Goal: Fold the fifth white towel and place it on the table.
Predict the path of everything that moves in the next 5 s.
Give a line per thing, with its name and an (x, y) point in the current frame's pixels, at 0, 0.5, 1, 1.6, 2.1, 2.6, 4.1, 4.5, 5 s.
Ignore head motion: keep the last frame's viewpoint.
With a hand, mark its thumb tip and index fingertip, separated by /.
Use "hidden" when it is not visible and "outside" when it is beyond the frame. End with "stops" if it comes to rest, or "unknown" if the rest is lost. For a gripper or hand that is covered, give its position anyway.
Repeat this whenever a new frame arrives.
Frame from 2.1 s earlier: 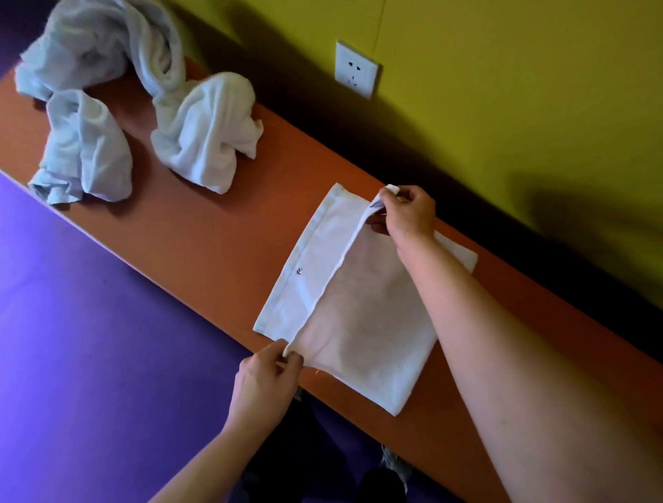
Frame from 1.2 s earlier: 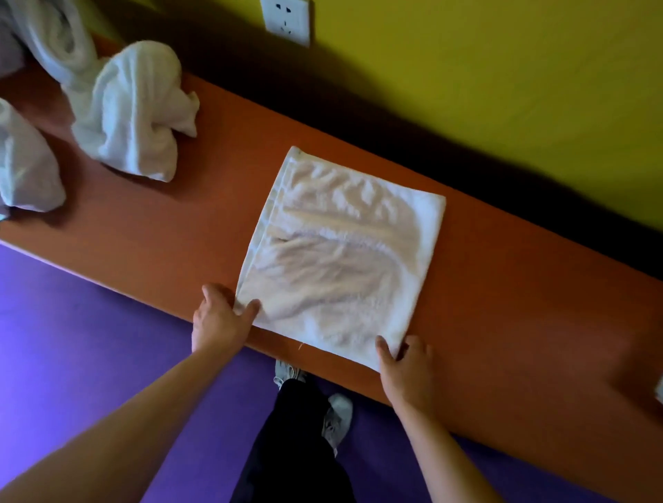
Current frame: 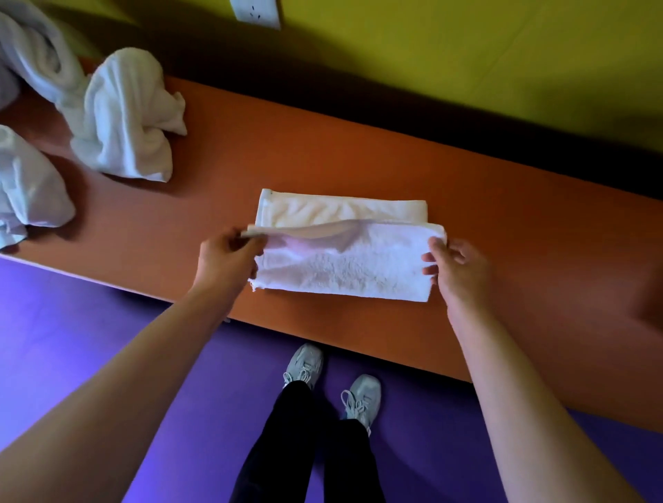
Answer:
white towel: (342, 249) (347, 244) (343, 237) (361, 241) (355, 273) (348, 282) (534, 374) (651, 399) outside
left hand: (261, 241)/(263, 241) (283, 215)/(256, 190) (352, 294)/(346, 262) (322, 349)/(343, 300) (320, 331)/(319, 328) (320, 297)/(312, 287) (641, 412)/(618, 412) outside outside
right hand: (431, 238)/(433, 242) (416, 214)/(428, 188) (404, 272)/(407, 253) (370, 352)/(373, 306) (383, 350)/(383, 337) (393, 271)/(393, 269) outside outside outside

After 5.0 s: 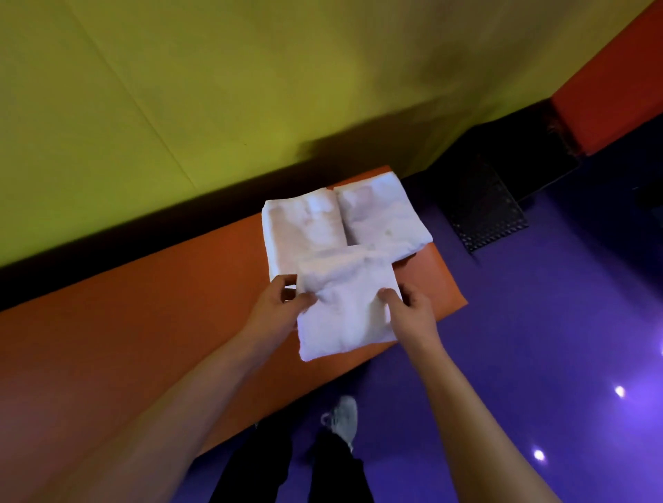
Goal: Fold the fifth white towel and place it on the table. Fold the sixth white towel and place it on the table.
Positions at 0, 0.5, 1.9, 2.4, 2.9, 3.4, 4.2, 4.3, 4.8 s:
white towel: (345, 301) (381, 224) (393, 218) stops
left hand: (312, 292)/(309, 282) (366, 208)/(346, 201) (173, 345)/(146, 319) outside outside outside outside outside outside
right hand: (383, 291)/(384, 298) (421, 197)/(425, 189) (202, 289)/(184, 259) outside outside outside outside outside outside

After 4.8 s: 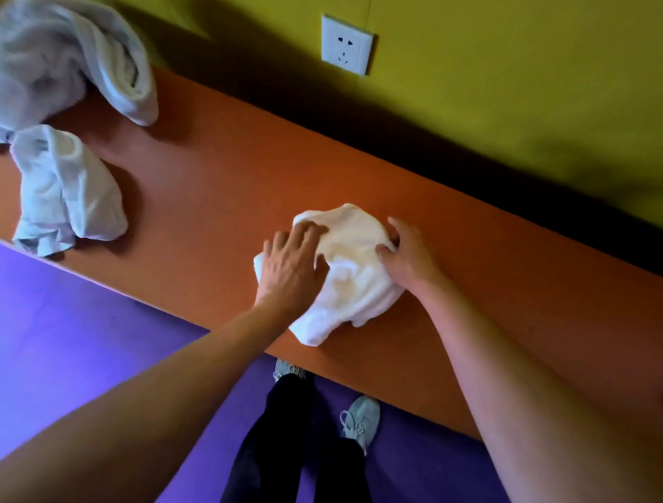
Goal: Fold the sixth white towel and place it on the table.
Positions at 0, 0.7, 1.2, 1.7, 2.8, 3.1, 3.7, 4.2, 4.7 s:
white towel: (337, 270) (378, 314) (559, 425) (598, 481) (441, 359) (412, 308) (418, 285) stops
left hand: (323, 258)/(324, 230) (379, 263)/(366, 253) (525, 502)/(464, 451) (323, 423)/(322, 407) (252, 216)/(269, 203) (298, 180)/(301, 170) (390, 260)/(395, 241) (520, 455)/(537, 435) (526, 439)/(534, 424)
right hand: (375, 245)/(388, 217) (429, 300)/(453, 313) outside outside outside (635, 285)/(626, 290) (595, 329)/(598, 323) (594, 369)/(593, 356) (615, 306)/(611, 307)

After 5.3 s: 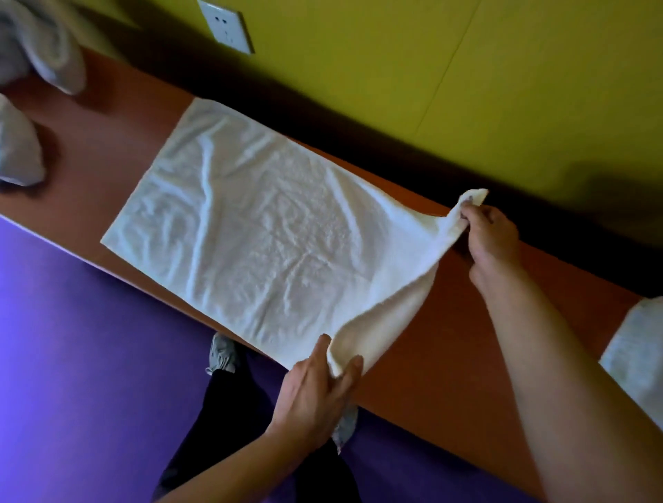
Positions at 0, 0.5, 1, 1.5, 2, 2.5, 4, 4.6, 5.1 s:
white towel: (285, 239) (223, 224) (217, 219) (247, 217) (239, 216) (225, 248) (255, 223) (254, 219) (281, 231)
left hand: (358, 356)/(340, 351) (149, 286)/(155, 286) (74, 221)/(71, 246) (101, 231)/(100, 238) (110, 239)/(106, 240) (84, 276)/(93, 263) (184, 156)/(179, 151) (220, 254)/(232, 231) (222, 277)/(239, 250)
right hand: (463, 205)/(462, 209) (272, 93)/(276, 99) (183, 79)/(198, 86) (249, 254)/(258, 254) (257, 311)/(257, 329) (281, 334)/(291, 332) (308, 183)/(311, 181) (301, 218)/(313, 199) (278, 296)/(296, 275)

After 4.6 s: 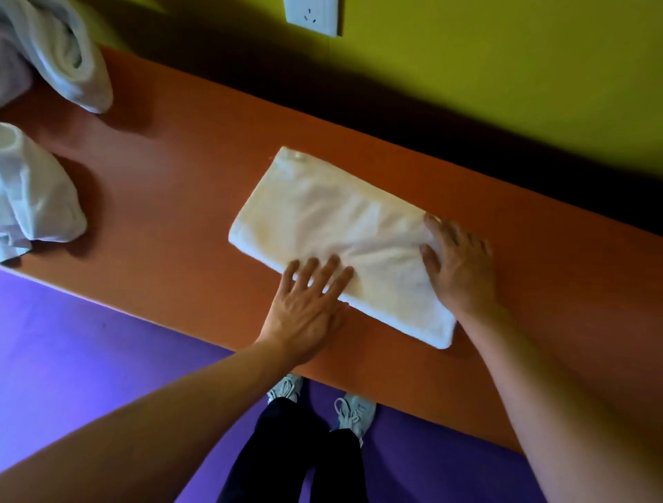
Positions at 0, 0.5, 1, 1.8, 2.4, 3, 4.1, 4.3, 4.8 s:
white towel: (347, 244) (380, 253) (377, 268) (386, 300) (382, 272) (371, 300) outside outside outside
left hand: (342, 303)/(342, 269) (340, 326)/(356, 293) (330, 367)/(343, 355) (339, 340)/(333, 355) (348, 260)/(337, 222) (345, 299)/(330, 296) outside outside outside
right hand: (426, 245)/(434, 218) (412, 341)/(430, 315) (395, 406)/(404, 356) (467, 370)/(451, 347) (444, 259)/(451, 251) (430, 303)/(432, 322) outside outside outside

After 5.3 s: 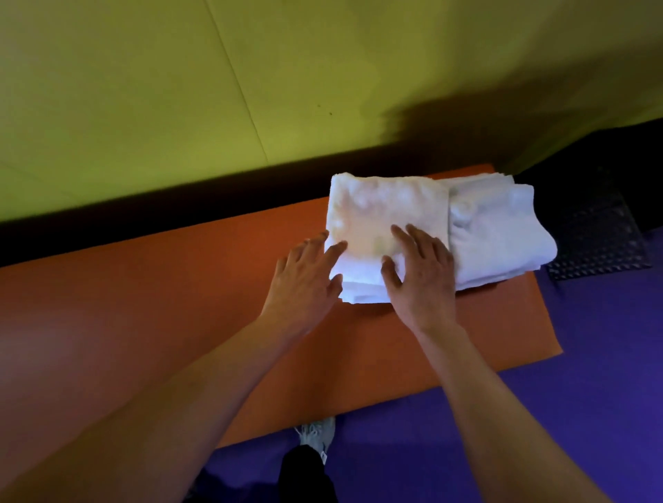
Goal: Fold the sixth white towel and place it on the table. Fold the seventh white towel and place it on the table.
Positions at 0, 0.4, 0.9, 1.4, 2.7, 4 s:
left hand: (337, 275)/(342, 239) (200, 304)/(198, 269) outside outside outside outside
right hand: (390, 259)/(400, 229) (252, 273)/(252, 237) outside outside outside outside

